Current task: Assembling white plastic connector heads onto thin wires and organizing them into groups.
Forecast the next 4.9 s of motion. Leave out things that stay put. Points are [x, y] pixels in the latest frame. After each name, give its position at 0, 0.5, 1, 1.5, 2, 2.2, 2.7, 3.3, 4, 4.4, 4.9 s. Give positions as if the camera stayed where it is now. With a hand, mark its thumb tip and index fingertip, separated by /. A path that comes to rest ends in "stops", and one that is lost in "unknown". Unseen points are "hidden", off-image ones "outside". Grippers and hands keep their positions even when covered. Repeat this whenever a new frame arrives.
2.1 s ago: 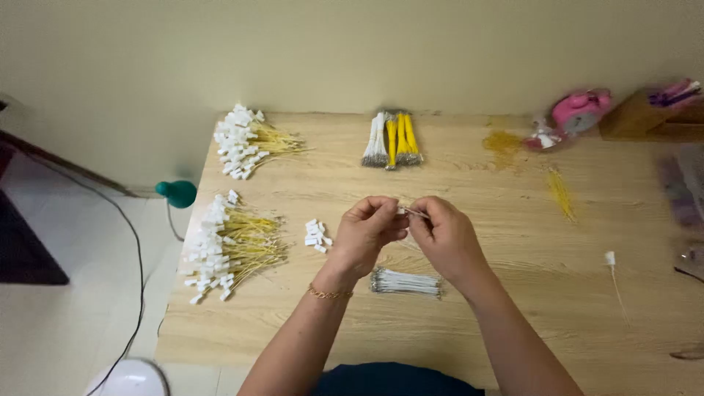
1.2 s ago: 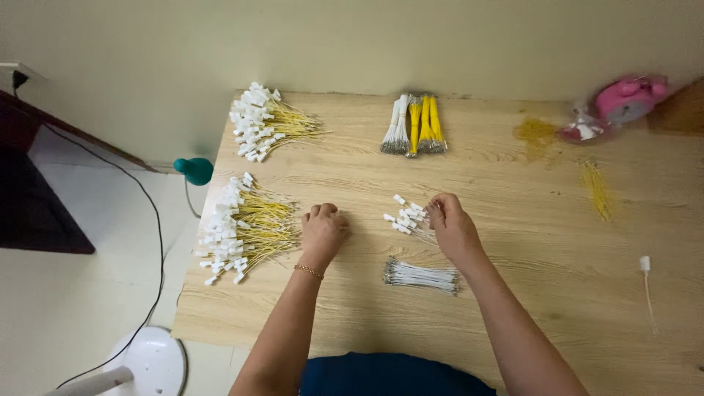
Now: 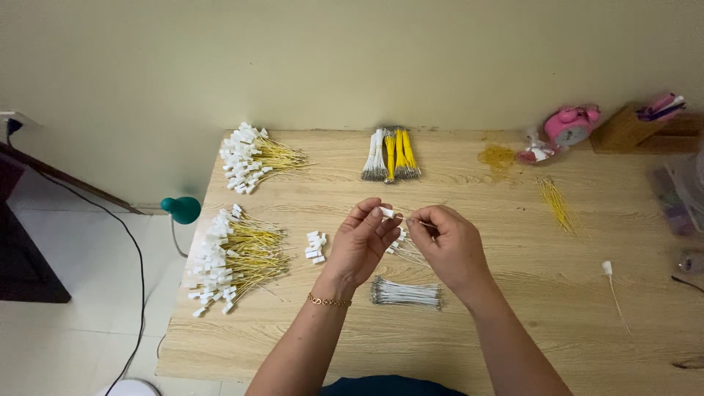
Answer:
white plastic connector: hidden hidden hidden hidden [347, 244] [375, 230] [386, 229] [390, 232] hidden hidden hidden
few thin white wires: [420, 221] [418, 220] [401, 223] [398, 238] [400, 232] [408, 233] [419, 234] [413, 232] hidden hidden hidden
left hand: [375, 209]/[376, 201] [386, 214]/[386, 204] [381, 224]/[379, 218] [317, 264]/[319, 255] [349, 253]/[346, 243] [373, 240]/[368, 229] [384, 235]/[383, 222] [386, 237]/[387, 223] [358, 249]/[356, 233] [325, 249]/[318, 239] [323, 256]/[322, 251]
right hand: [411, 226]/[410, 226] [414, 224]/[412, 225] [395, 228]/[394, 225] [401, 241]/[398, 241] [396, 239]/[395, 236] [402, 234]/[402, 233] [414, 236]/[416, 238] [417, 234]/[413, 233] [399, 255]/[397, 251] [386, 279]/[387, 280] [391, 291]/[395, 291]

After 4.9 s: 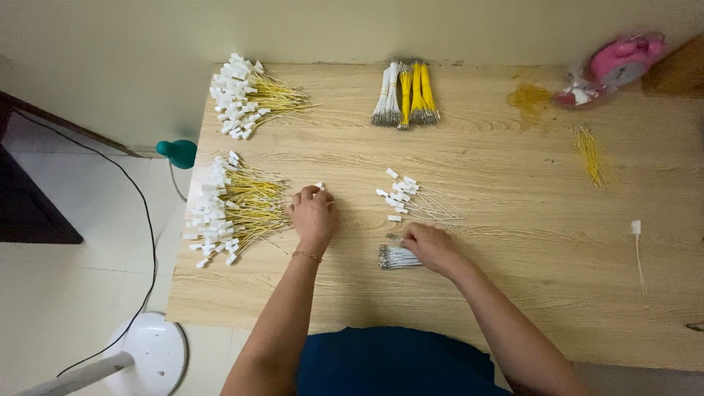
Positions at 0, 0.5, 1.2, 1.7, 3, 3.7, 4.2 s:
white plastic connector: hidden hidden hidden hidden [403, 173] [416, 188] [415, 191]
small bunch of white wires: [400, 239] [413, 228] [452, 186] [447, 175] [450, 180] [450, 188] [442, 191]
loose bundle of white wires: [405, 257] [405, 257] [427, 263] [420, 273] stops
left hand: [332, 208]/[330, 202] [338, 207]/[337, 199] [407, 260]/[408, 257] [408, 184]/[412, 166] [396, 171]/[402, 153] [421, 196]/[422, 176] [418, 195]/[420, 182]
right hand: [405, 246]/[410, 245] [415, 236]/[411, 230] [450, 191]/[449, 189] [436, 190]/[435, 184] [436, 186]/[432, 185] [441, 196]/[437, 194] [433, 201]/[430, 197]

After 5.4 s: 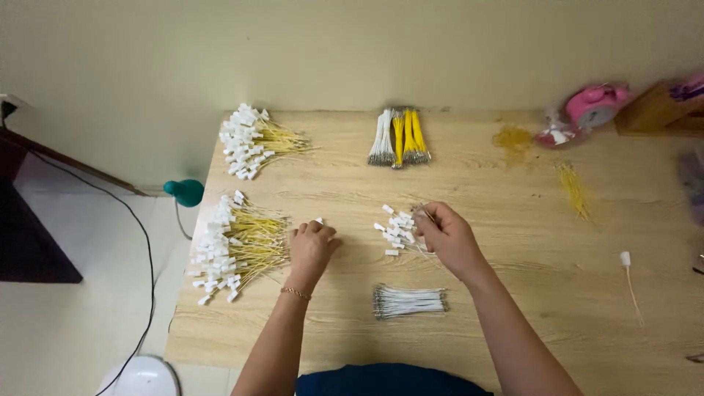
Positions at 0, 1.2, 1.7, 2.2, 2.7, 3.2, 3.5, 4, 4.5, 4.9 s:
small bunch of white wires: [426, 215] [435, 222] [431, 226] [416, 221] [413, 233] [423, 214] [418, 219] [428, 219] [433, 225] [432, 224]
left hand: [339, 244]/[334, 233] [385, 218]/[394, 207] [390, 222]/[397, 212] [390, 221]/[397, 213] [324, 241]/[311, 232] [336, 239]/[331, 233] [391, 216]/[392, 204] [399, 217]/[403, 213] [382, 206]/[390, 198] [381, 207]/[388, 199]
right hand: [419, 220]/[417, 214] [424, 232]/[422, 227] [421, 235]/[419, 232] [412, 230]/[414, 228] [409, 241]/[409, 242] [415, 225]/[413, 218] [411, 227]/[410, 225] [415, 229]/[414, 223] [419, 231]/[419, 231] [421, 229]/[420, 231]

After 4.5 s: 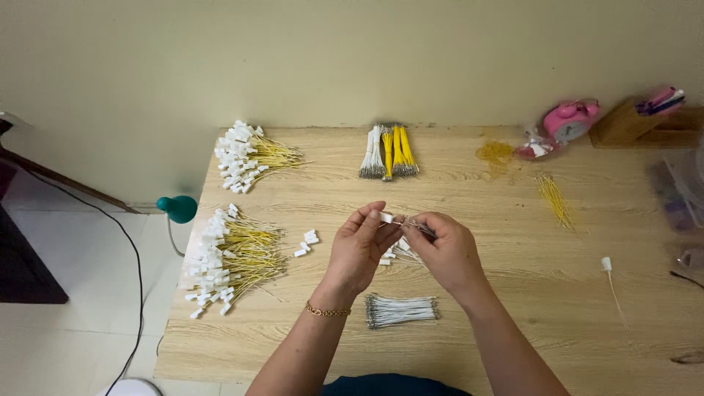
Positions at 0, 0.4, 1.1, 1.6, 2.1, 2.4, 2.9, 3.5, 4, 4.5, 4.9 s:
white plastic connector: [386, 218] [385, 218] [394, 226] [393, 249] hidden hidden hidden hidden hidden hidden hidden
small bunch of white wires: [420, 228] [419, 226] [415, 229] [403, 248] [419, 224] [412, 225] [418, 233] [423, 229] [427, 231] [416, 232] [404, 238]
left hand: [373, 212]/[381, 205] [372, 212]/[379, 206] [385, 222]/[387, 216] [323, 249]/[318, 236] [321, 248]/[320, 242] [379, 225]/[384, 219] [396, 230]/[395, 228] [398, 234]/[396, 227] [390, 230]/[389, 220] [385, 231]/[381, 223] [380, 232]/[376, 221]
right hand: [408, 233]/[408, 233] [409, 232]/[408, 233] [406, 235]/[406, 235] [401, 257]/[402, 256] [416, 230]/[415, 222] [406, 235]/[408, 228] [407, 243]/[408, 237] [410, 239]/[409, 233] [415, 242]/[413, 239] [409, 241]/[407, 241] [399, 248]/[397, 247]

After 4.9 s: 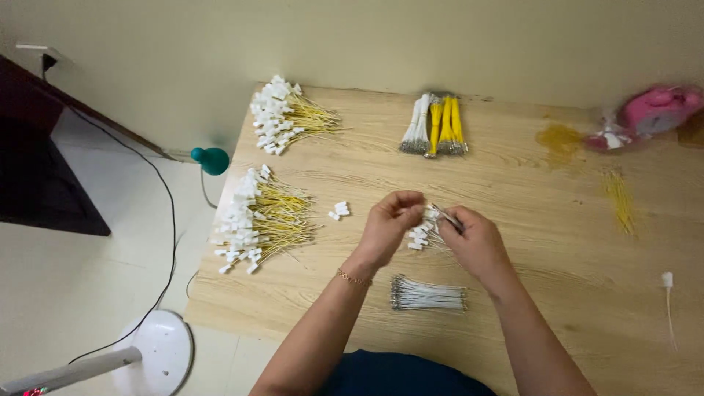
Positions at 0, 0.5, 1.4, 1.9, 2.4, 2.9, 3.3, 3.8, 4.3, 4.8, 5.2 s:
white plastic connector: [334, 216] hidden hidden [437, 216] [440, 216] [437, 215] [439, 216] [440, 220] hidden hidden hidden
small bunch of white wires: [449, 219] [458, 219] [458, 222] [471, 222] [473, 225] [469, 224] [463, 219] [452, 219] [441, 236] [463, 210] [460, 221]
left hand: [422, 209]/[418, 196] [338, 215]/[334, 213] [430, 215]/[434, 214] [421, 207]/[434, 197] [424, 206]/[432, 198] [420, 205]/[427, 199] [420, 207]/[426, 202] [427, 214]/[427, 211] [346, 222]/[346, 217] [345, 224]/[344, 223] [416, 223]/[422, 211]
right hand: [443, 230]/[440, 228] [457, 224]/[456, 222] [447, 230]/[443, 221] [460, 232]/[455, 226] [460, 230]/[459, 230] [461, 230]/[461, 226] [461, 230]/[451, 224] [449, 227]/[446, 226] [433, 244]/[432, 240] [463, 214]/[461, 212] [448, 228]/[448, 224]

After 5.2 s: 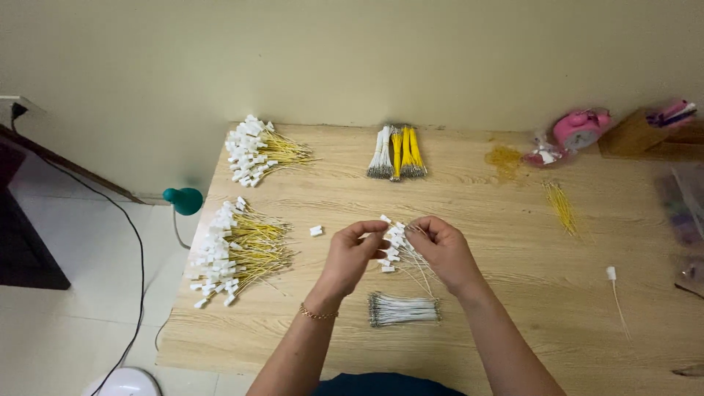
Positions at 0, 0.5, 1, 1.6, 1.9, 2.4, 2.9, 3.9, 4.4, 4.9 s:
white plastic connector: [316, 231] [316, 231] [316, 231] [316, 231] [316, 231] hidden hidden hidden [391, 216] [396, 221]
small bunch of white wires: [417, 229] [418, 231] [417, 233] [414, 232] [411, 234] [405, 250] [410, 230] [417, 217] [426, 229] [426, 229]
left hand: [380, 235]/[385, 225] [389, 229]/[393, 223] [388, 230]/[387, 217] [394, 236]/[390, 214] [399, 241]/[396, 224] [318, 236]/[315, 229] [324, 240]/[323, 235] [396, 219]/[403, 214] [377, 207]/[384, 202] [381, 212]/[385, 209]
right hand: [408, 236]/[407, 232] [407, 236]/[404, 233] [411, 240]/[407, 235] [406, 242]/[404, 237] [405, 244]/[405, 241] [409, 256]/[404, 253] [406, 235]/[405, 230] [418, 223]/[414, 220] [415, 236]/[414, 232] [416, 233]/[416, 232]

